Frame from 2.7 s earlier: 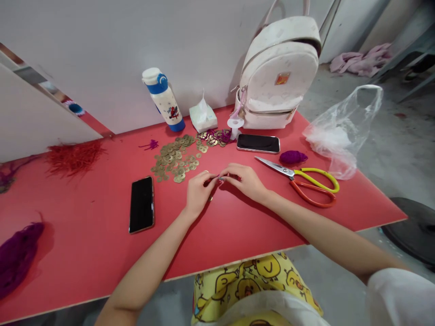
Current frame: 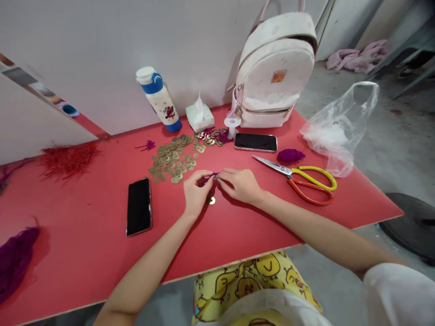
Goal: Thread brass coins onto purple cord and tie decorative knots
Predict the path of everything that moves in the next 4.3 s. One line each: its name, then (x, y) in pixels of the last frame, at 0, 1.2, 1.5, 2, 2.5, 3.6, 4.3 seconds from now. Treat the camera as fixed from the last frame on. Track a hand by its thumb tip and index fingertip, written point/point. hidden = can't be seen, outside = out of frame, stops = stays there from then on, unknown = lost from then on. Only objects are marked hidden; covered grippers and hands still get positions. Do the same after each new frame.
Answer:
right hand: (220, 179)/(219, 182) (224, 170)/(221, 173) (221, 172)/(220, 173) stops

